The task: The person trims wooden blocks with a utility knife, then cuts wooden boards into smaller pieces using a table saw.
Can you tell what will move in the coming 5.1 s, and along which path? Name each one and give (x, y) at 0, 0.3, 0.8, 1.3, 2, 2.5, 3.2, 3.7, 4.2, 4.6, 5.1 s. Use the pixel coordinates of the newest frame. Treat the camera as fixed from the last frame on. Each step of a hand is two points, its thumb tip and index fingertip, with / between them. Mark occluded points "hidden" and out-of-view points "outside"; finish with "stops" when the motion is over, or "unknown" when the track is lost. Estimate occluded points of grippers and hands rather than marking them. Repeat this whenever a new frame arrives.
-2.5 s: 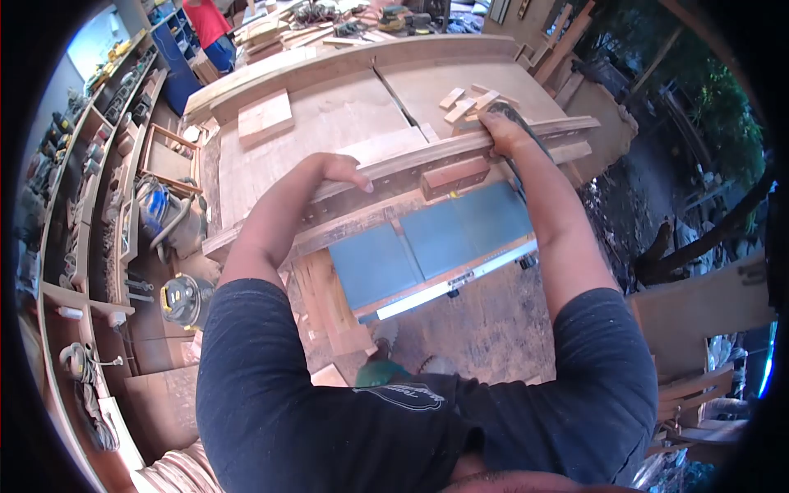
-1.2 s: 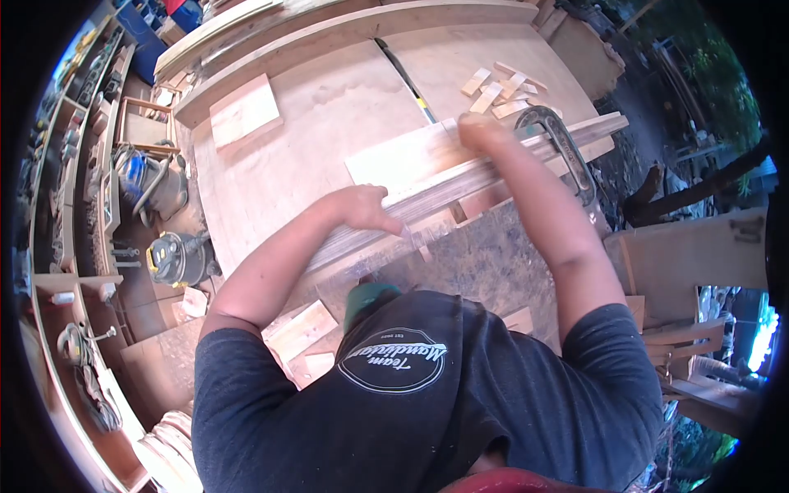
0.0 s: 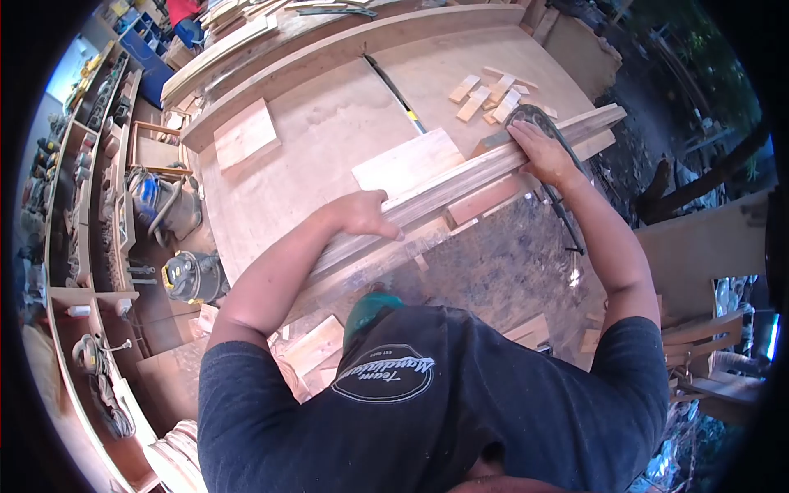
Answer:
plywood crosscut sled: (376, 133) (377, 129) (383, 118) (375, 126) (372, 127) (372, 127) (372, 127) (376, 132) (379, 133) stops
pale rectangular wooden board: (407, 161) (404, 161) (390, 156) (390, 164) (398, 163) (414, 160) stops
thick square wooden block: (247, 136) (247, 136) (247, 136) (247, 136) (247, 136) (247, 136) (281, 155) (341, 188) stops
small cut wood strip: hidden hidden (441, 147) (441, 147) (448, 138) (498, 92) stops
left hand: (397, 238)/(382, 202) (388, 234)/(375, 196) (380, 223)/(371, 186) (392, 227)/(378, 194) (409, 223)/(385, 194) (418, 211)/(397, 195) (284, 165)/(251, 148) (340, 207)/(307, 188) (354, 210)/(325, 191) (362, 220)/(336, 196) (365, 257)/(346, 200)
right hand: (527, 168)/(511, 127) (524, 167)/(508, 128) (515, 170)/(502, 131) (517, 169)/(503, 131) (451, 150)/(458, 144) (502, 87)/(521, 88) (508, 145)/(518, 120) (508, 151)/(517, 122) (516, 183)/(507, 129) (517, 189)/(508, 128) (528, 188)/(509, 134)

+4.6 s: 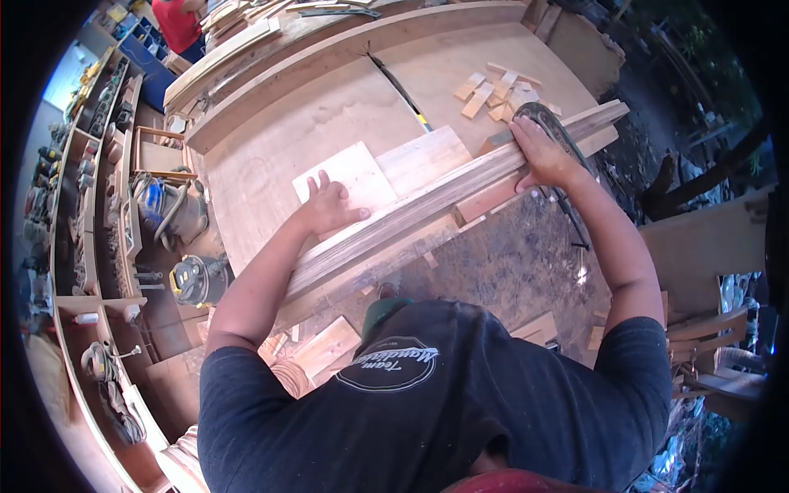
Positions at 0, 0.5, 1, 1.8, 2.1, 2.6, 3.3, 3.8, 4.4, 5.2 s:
plywood crosscut sled: (385, 129) (387, 131) (387, 119) (342, 66) (336, 74) (376, 134) (388, 136) (393, 141) (388, 122) (343, 67)
pale rectangular wooden board: (423, 159) (423, 160) (414, 144) (354, 80) (357, 92) (414, 173) (429, 178) (442, 173) (426, 150) (362, 80)
thick square wooden block: (345, 187) (349, 187) (342, 163) (286, 98) (280, 117) (332, 222) (354, 206) (371, 203) (358, 175) (296, 95)
small cut wood strip: hidden hidden hidden (391, 71) (391, 71) (391, 71) (489, 118) hidden hidden hidden
left hand: (368, 220)/(341, 196) (372, 257)/(351, 200) (354, 235)/(343, 182) (310, 136)/(306, 113) (320, 152)/(314, 127) (375, 256)/(356, 207) (385, 274)/(367, 222) (392, 275)/(377, 217) (367, 238)/(362, 193) (320, 138)/(317, 115)
right hand: (524, 185)/(514, 123) (535, 183)/(515, 129) (522, 140)/(498, 114) (462, 71)/(435, 45) (471, 82)/(447, 56) (535, 159)/(514, 126) (483, 110)/(502, 112) (538, 188)/(520, 145) (528, 159)/(510, 118) (461, 80)/(440, 49)

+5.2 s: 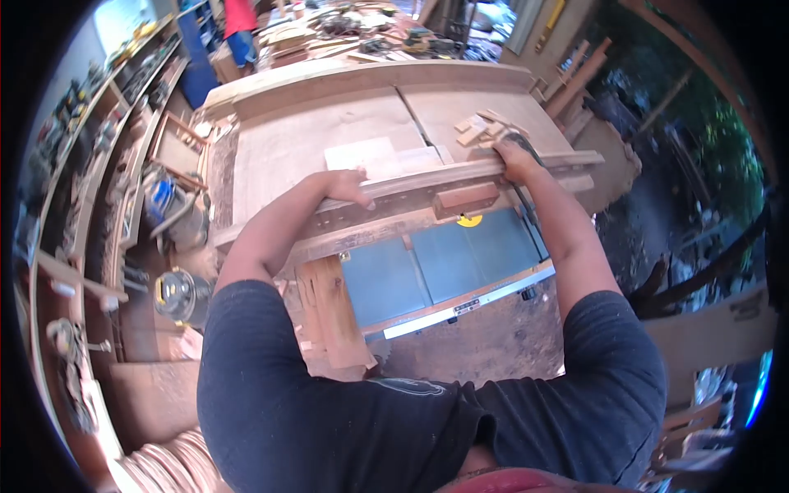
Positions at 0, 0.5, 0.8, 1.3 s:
plywood crosscut sled: (394, 136) (412, 218) (430, 244) (438, 233)
pale rectangular wooden board: (418, 159) (451, 253) (464, 274) (480, 266)
thick square wooden block: (361, 160) (386, 256) (398, 280) (418, 270)
small cut wood strip: (445, 154) (445, 154) (445, 154) (537, 192)
left hand: (368, 209)/(364, 181) (403, 324)/(396, 276) (409, 350)/(401, 299) (432, 341)/(417, 292)
right hand: (505, 181)/(493, 146) (546, 265)/(536, 229) (514, 256)/(516, 244) (531, 202)/(546, 208)

